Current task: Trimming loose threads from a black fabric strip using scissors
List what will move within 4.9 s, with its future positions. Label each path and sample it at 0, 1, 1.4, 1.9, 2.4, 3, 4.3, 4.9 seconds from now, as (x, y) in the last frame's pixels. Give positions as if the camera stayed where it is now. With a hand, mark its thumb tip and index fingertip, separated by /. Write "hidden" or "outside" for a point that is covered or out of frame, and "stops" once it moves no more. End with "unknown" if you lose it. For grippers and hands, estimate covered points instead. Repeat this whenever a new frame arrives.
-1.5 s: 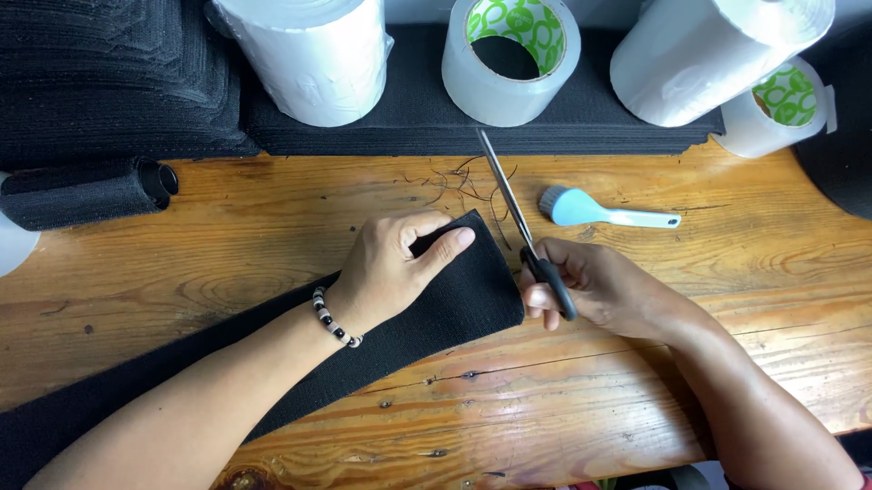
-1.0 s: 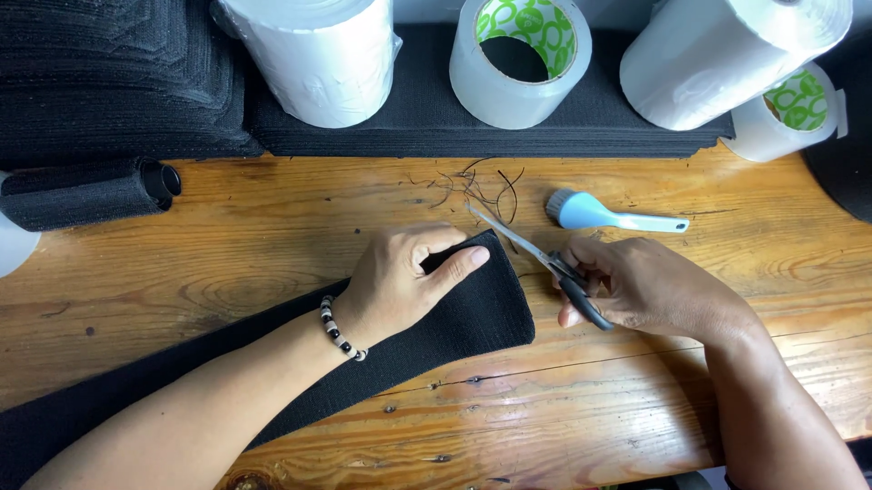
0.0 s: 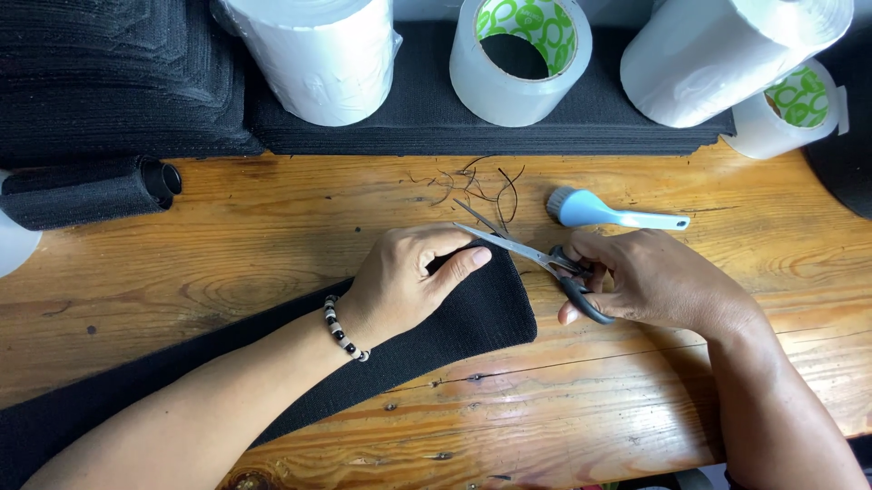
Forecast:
left hand: (484, 253)/(481, 259) (485, 252)/(478, 261) (482, 250)/(468, 267) (484, 251)/(452, 274) (484, 254)/(483, 254) (486, 252)/(485, 253) (486, 246)/(470, 265) (486, 246)/(469, 265)
right hand: (561, 320)/(587, 283) (558, 316)/(583, 280) (556, 307)/(586, 274) (561, 298)/(581, 280) (556, 317)/(586, 276) (552, 315)/(582, 278) (541, 315)/(575, 279) (535, 310)/(566, 280)

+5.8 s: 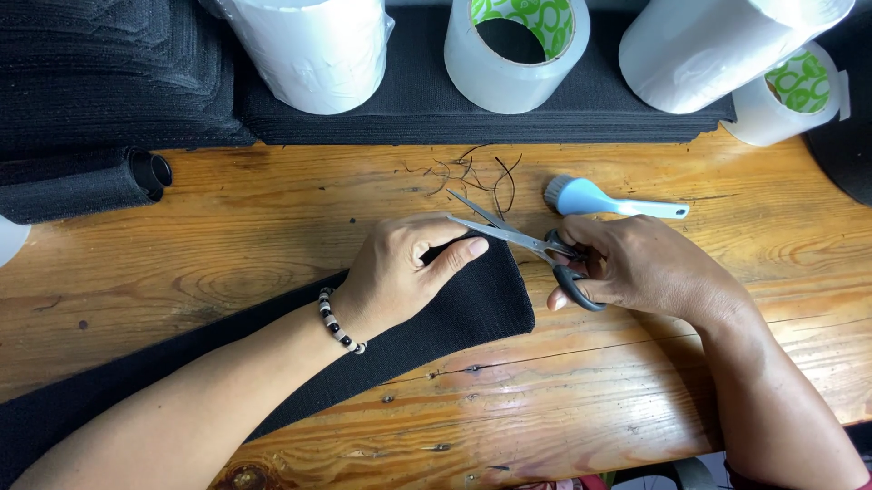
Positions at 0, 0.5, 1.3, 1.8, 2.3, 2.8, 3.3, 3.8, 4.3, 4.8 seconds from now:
left hand: (482, 245)/(481, 243) (482, 245)/(483, 243) (480, 243)/(482, 241) (480, 243)/(482, 244) (488, 231)/(472, 255) (486, 233)/(470, 253) (489, 234)/(473, 254) (480, 236)/(464, 257) (481, 246)/(481, 244) (481, 246)/(482, 248)
right hand: (550, 307)/(583, 267) (546, 308)/(574, 270) (546, 304)/(581, 272) (548, 304)/(581, 270) (533, 304)/(563, 264) (534, 303)/(567, 264) (526, 301)/(561, 262) (530, 287)/(566, 262) (555, 307)/(582, 268) (555, 311)/(574, 267)

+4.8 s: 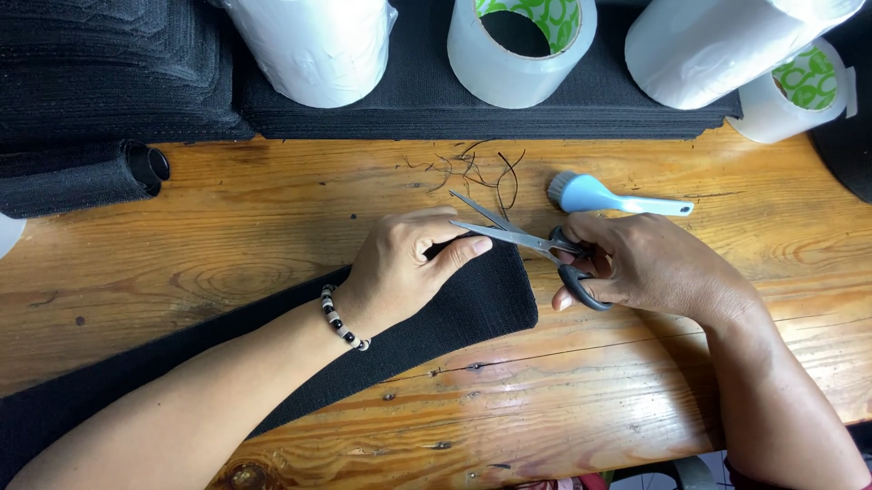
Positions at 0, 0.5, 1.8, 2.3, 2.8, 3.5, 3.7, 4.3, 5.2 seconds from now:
left hand: (485, 242)/(485, 245) (484, 240)/(449, 262) (483, 242)/(479, 245) (485, 242)/(477, 247) (484, 241)/(477, 249) (483, 238)/(476, 246) (483, 238)/(476, 246) (487, 243)/(483, 246) (487, 235)/(477, 251)
right hand: (558, 309)/(577, 264) (563, 291)/(591, 251) (560, 307)/(584, 261) (553, 306)/(574, 264) (552, 305)/(573, 265) (544, 306)/(576, 263) (544, 303)/(576, 265) (541, 310)/(573, 267) (537, 300)/(565, 252)

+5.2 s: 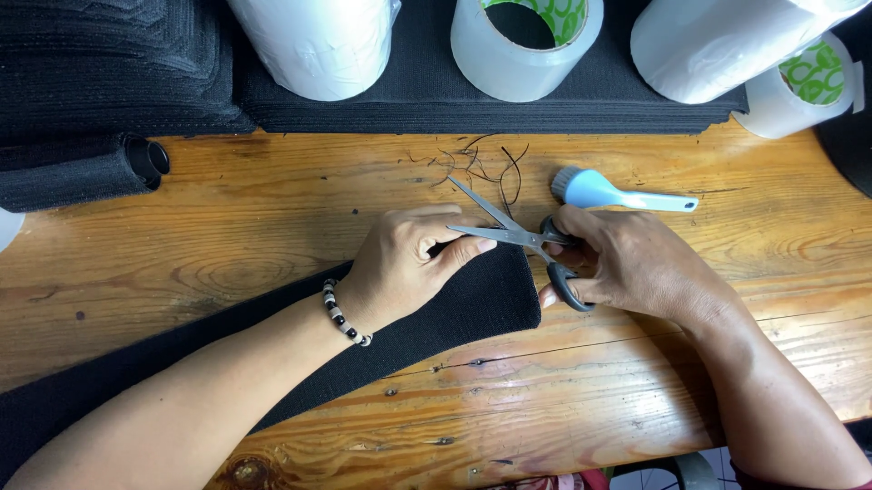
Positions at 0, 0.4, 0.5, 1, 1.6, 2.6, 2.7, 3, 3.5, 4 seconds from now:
right hand: (539, 297)/(568, 248) (543, 290)/(566, 250) (546, 283)/(567, 248) (547, 280)/(568, 249) (547, 270)/(560, 229) (544, 284)/(559, 238) (542, 286)/(559, 242) (540, 287)/(557, 242) (542, 284)/(559, 246) (540, 283)/(565, 242)

